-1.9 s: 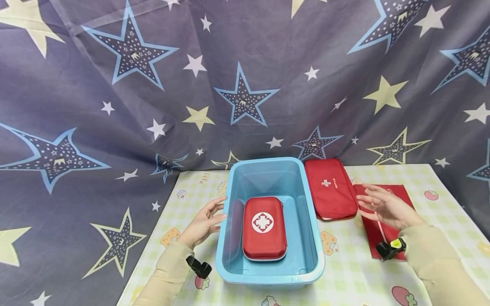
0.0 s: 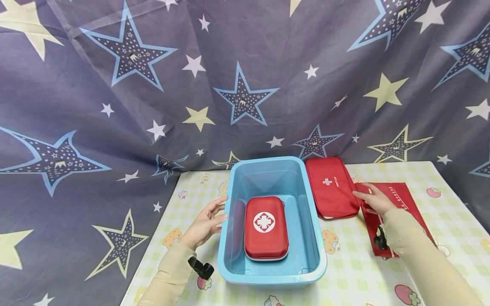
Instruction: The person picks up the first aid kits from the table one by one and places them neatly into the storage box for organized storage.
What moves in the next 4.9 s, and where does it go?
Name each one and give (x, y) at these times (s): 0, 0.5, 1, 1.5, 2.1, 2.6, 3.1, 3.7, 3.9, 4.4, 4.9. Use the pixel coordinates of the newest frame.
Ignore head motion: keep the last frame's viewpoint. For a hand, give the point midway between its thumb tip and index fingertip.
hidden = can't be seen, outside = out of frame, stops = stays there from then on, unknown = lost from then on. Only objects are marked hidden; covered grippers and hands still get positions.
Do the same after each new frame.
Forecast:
right hand: (350, 187) (342, 189) (335, 193) (334, 194) (333, 194) (332, 195) (332, 195) (330, 195) (330, 195) (332, 193) (334, 192)

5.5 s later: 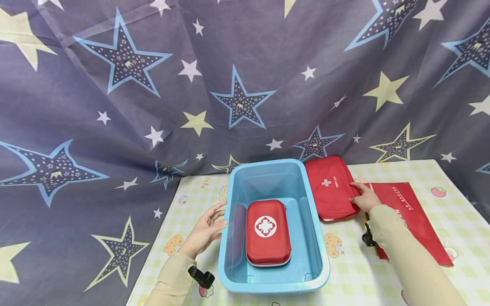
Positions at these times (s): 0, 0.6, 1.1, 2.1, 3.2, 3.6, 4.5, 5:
right hand: (343, 191) (346, 193) (343, 198) (341, 201) (343, 200) (344, 197) (351, 196) (355, 193)

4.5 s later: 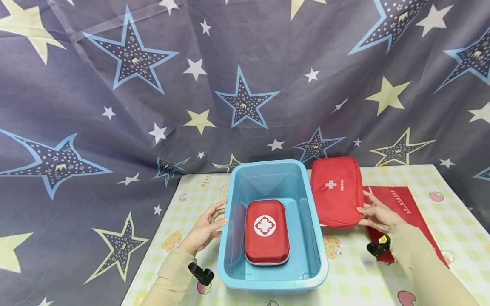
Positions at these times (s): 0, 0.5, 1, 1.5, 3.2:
red soft first aid pouch with white cross: (336, 191) (338, 190) (341, 189) (345, 188) (352, 171)
right hand: (350, 198) (354, 195) (355, 195) (361, 195) (369, 180)

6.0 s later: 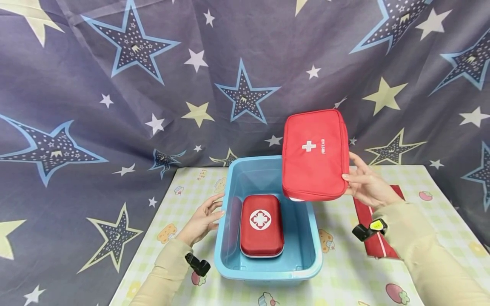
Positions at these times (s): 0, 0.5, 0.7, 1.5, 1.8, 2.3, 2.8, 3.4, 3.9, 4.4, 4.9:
red soft first aid pouch with white cross: (315, 155) (302, 156) (296, 157) (275, 169) (266, 176) (263, 178) (261, 190) (258, 197) (258, 198) (257, 203) (255, 206)
right hand: (334, 164) (320, 164) (314, 164) (293, 173) (284, 178) (280, 182) (277, 188) (273, 192) (272, 193) (268, 197) (265, 200)

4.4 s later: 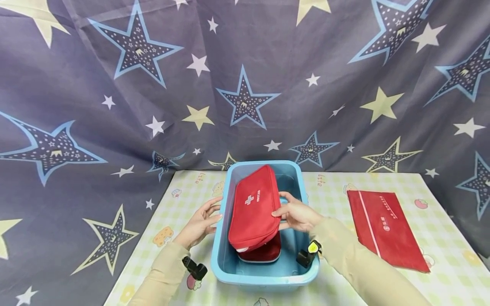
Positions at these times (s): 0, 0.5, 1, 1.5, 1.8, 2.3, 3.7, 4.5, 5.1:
red soft first aid pouch with white cross: (255, 207) (253, 210) (253, 212) (254, 215) (254, 214) (253, 214) (255, 215) (258, 219) (262, 223)
right hand: (266, 202) (263, 204) (261, 206) (261, 214) (261, 212) (262, 210) (270, 210) (273, 210) (271, 202)

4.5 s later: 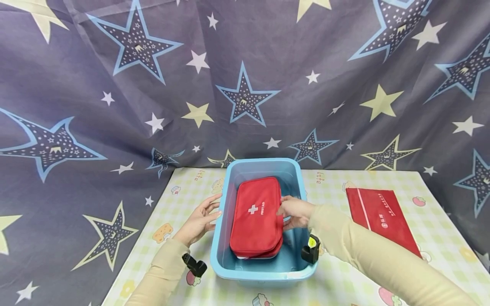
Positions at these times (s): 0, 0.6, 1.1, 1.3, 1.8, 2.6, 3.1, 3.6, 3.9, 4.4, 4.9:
right hand: (272, 207) (271, 199) (277, 197) (281, 196) (294, 195) (305, 198) (308, 200) (312, 200) (317, 198) (332, 197) (347, 200)

